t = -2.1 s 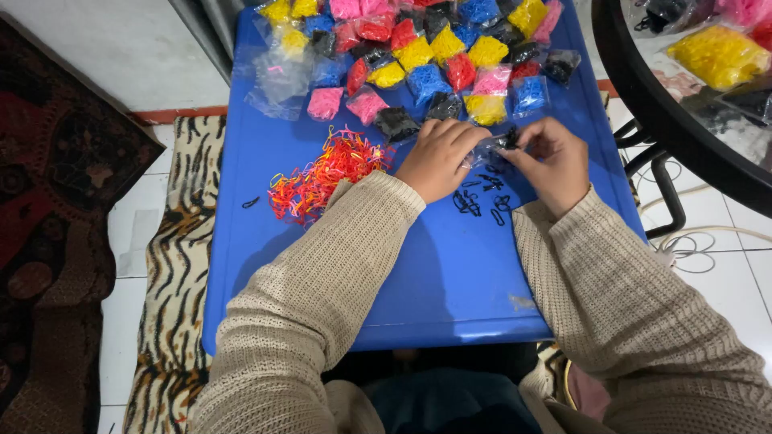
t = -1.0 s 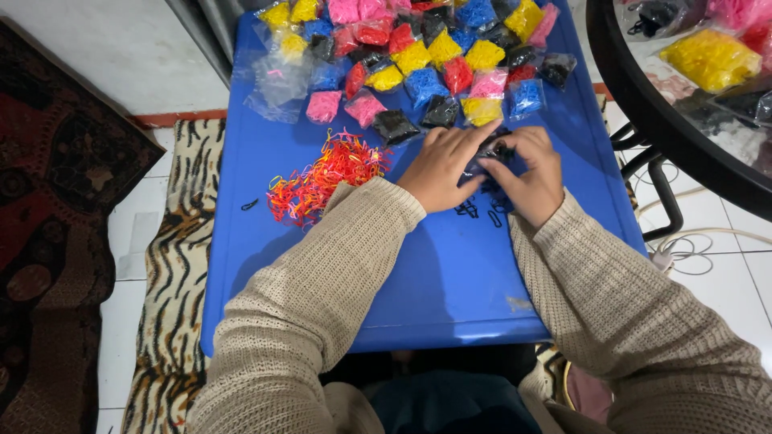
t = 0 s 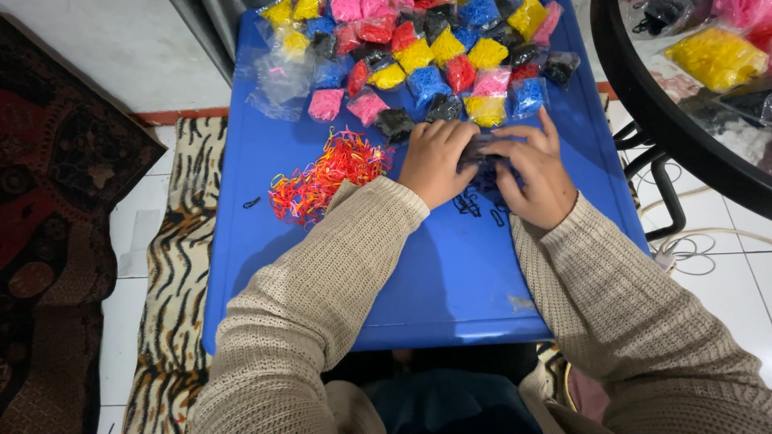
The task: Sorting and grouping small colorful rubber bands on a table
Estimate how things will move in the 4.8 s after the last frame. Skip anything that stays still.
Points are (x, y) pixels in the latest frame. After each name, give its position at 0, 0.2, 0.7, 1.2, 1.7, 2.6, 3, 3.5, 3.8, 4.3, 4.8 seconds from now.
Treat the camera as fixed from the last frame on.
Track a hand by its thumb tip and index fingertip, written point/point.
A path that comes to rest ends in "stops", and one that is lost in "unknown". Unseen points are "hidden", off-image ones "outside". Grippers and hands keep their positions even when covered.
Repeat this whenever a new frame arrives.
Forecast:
clear plastic bag of black rubber bands: (478, 149) (475, 147) (431, 116) (437, 122) (439, 124) (437, 120) (437, 121) (439, 121) stops
loose black rubber bands: (481, 199) (481, 199) (474, 194) (474, 194) (483, 199) (464, 201) (480, 200) (466, 202) stops
left hand: (470, 165)/(477, 133) (473, 164)/(478, 128) (455, 115)/(442, 99) (460, 120)/(449, 97) (461, 120)/(451, 98) (457, 118)/(446, 96) (458, 117)/(446, 96) (460, 118)/(450, 95) (460, 120)/(450, 96) (461, 118)/(451, 95) (464, 124)/(455, 98)
right hand: (497, 161)/(484, 151) (513, 159)/(489, 155) (476, 182)/(487, 137) (486, 216)/(480, 161) (487, 176)/(482, 169) (441, 210)/(436, 175) (500, 217)/(491, 152) (453, 237)/(469, 161) (453, 206)/(436, 197) (501, 240)/(498, 175) (464, 226)/(463, 161)

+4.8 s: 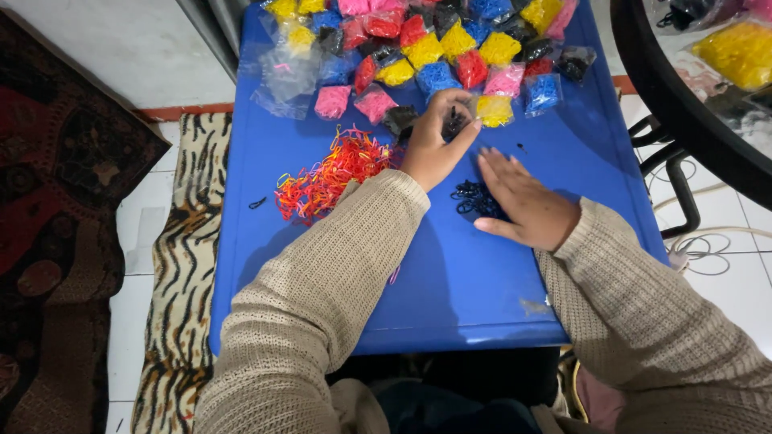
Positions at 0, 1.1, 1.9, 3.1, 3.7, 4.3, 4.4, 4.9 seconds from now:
clear plastic bag of black rubber bands: (455, 122) (457, 121) (474, 147) (493, 153) (490, 155) (494, 168) (497, 155) (493, 159)
loose black rubber bands: (478, 200) (480, 209) (538, 145) (505, 152) (497, 155) hidden hidden hidden
left hand: (477, 122)/(468, 95) (477, 125)/(468, 97) (480, 152)/(492, 118) (481, 163)/(504, 127) (489, 164)/(504, 127) (504, 185)/(519, 132) (507, 179)/(513, 125) (498, 174)/(506, 140)
right hand: (476, 227)/(475, 159) (494, 210)/(479, 211) (542, 140)/(545, 125) (512, 157)/(508, 154) (521, 161)/(502, 157) (501, 163)/(500, 158) (515, 157)/(514, 154) (506, 166)/(501, 161)

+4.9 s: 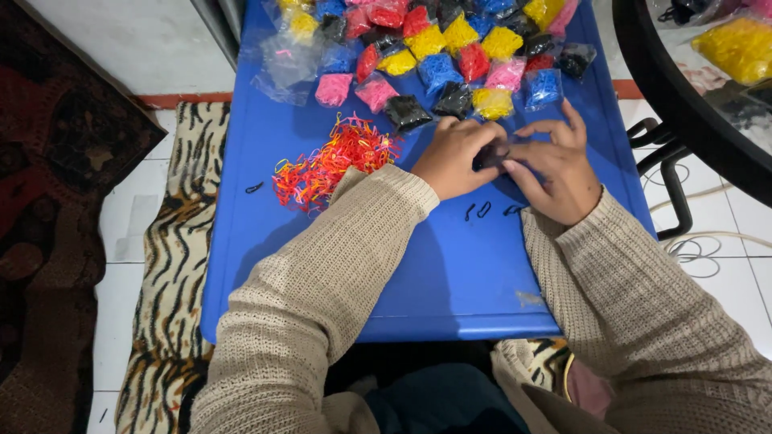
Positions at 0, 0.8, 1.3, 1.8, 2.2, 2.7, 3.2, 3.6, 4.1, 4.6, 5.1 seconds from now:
clear plastic bag of black rubber bands: (492, 154) (495, 145) (494, 144) (463, 107) (468, 108) (467, 109) (464, 109) (464, 113) (462, 112) (476, 125) (506, 148)
left hand: (496, 171)/(505, 136) (492, 160)/(503, 128) (496, 156)/(504, 128) (480, 119)/(468, 92) (482, 120)/(472, 95) (481, 122)/(469, 95) (480, 119)/(469, 102) (483, 123)/(466, 105) (485, 125)/(465, 97) (484, 146)/(483, 103) (487, 162)/(512, 132)
right hand: (505, 161)/(500, 156) (501, 158)/(506, 148) (513, 149)/(523, 137) (501, 217)/(504, 139) (541, 222)/(532, 139) (477, 207)/(482, 155) (488, 218)/(460, 211) (485, 225)/(460, 200) (500, 211)/(486, 211) (502, 181)/(497, 176) (534, 142)/(528, 143)

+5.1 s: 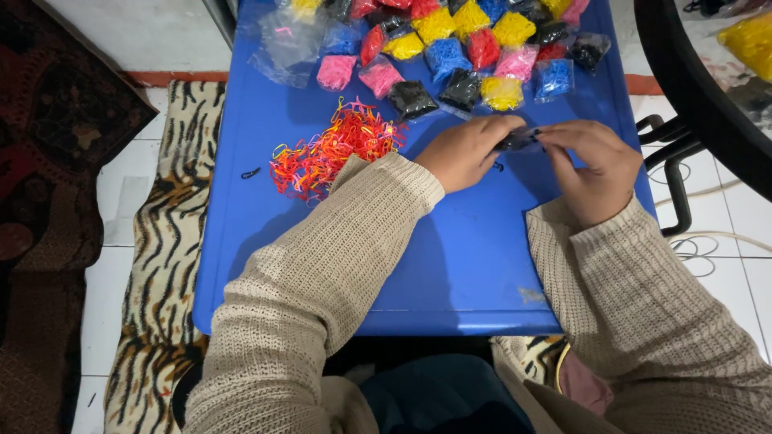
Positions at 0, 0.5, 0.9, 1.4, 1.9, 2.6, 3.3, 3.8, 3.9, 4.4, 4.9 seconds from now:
clear plastic bag of black rubber bands: (516, 140) (519, 138) (490, 110) (483, 109) (510, 136) (504, 145) (498, 131) (487, 126) (486, 125) (496, 125) (489, 136)
left hand: (495, 154)/(522, 124) (497, 158)/(521, 123) (494, 136)/(496, 90) (489, 131)/(489, 92) (494, 150)/(515, 117) (509, 159)/(528, 121) (506, 153)/(506, 111) (487, 134)/(494, 93) (488, 135)/(495, 94) (499, 152)/(517, 96) (480, 123)/(494, 77)
right hand: (547, 135)/(541, 136) (557, 130)/(542, 122) (513, 194)/(525, 163) (495, 174)/(494, 157) (540, 138)/(545, 135) (527, 146)/(520, 142) (535, 149)/(517, 124) (479, 136)/(488, 110) (476, 133)/(486, 116) (504, 131)/(525, 117) (534, 126)/(524, 108)

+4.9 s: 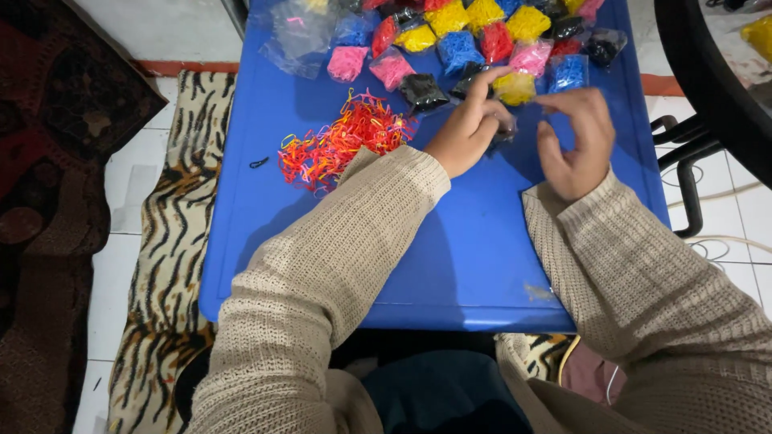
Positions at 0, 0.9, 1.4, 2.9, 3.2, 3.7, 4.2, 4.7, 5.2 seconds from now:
clear plastic bag of black rubber bands: (502, 130) (519, 132) (507, 128) (509, 155) (519, 123) (528, 9) stops
left hand: (493, 117)/(509, 70) (521, 119)/(526, 118) (512, 108)/(501, 123) (525, 121)/(507, 135) (513, 113)/(516, 105) (496, 91)/(495, 75) (499, 138)/(499, 113) (501, 137)/(497, 129) (498, 141)/(496, 122)
right hand: (549, 120)/(540, 101) (513, 127)/(555, 100) (498, 138)/(505, 124) (511, 130)/(511, 143) (521, 127)/(549, 101) (577, 86)/(595, 52) (552, 122)/(548, 112) (644, 123)/(651, 102) (589, 112)/(596, 103)

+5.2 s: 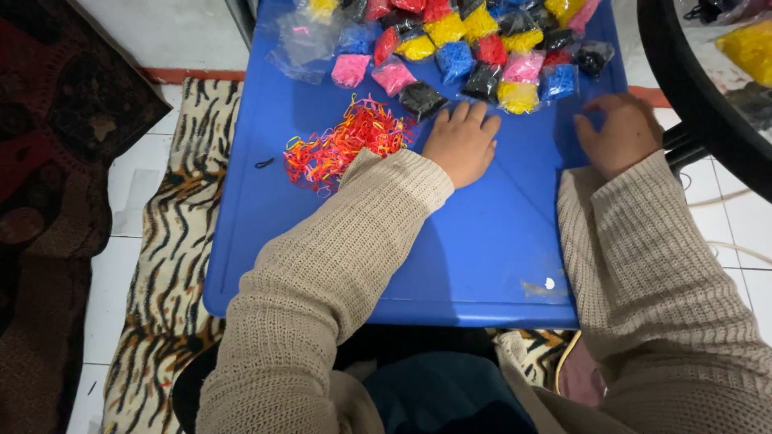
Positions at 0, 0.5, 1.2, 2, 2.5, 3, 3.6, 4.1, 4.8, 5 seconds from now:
pile of red, orange and yellow rubber bands: (345, 145) (345, 145) (345, 145) (345, 145) (360, 157) (364, 165) (378, 201) (393, 184) (383, 187) (383, 187)
sealed packet of black rubber bands: (421, 100) (422, 92) (446, 76) stops
left hand: (492, 145)/(490, 127) (474, 138)/(447, 95) (472, 125)/(475, 79) (412, 82)/(408, 28) (344, 166)/(305, 110) (361, 119)/(336, 88) (389, 231)/(371, 135) (426, 214)/(415, 148) (370, 115)/(375, 97) (381, 148)/(383, 128)
right hand: (578, 118)/(584, 109) (488, 151)/(494, 122) (478, 151)/(477, 127) (444, 184)/(441, 128) (379, 167)/(386, 105) (349, 167)/(336, 109) (404, 199)/(398, 133) (421, 232)/(418, 155) (425, 221)/(415, 151) (422, 221)/(411, 159)

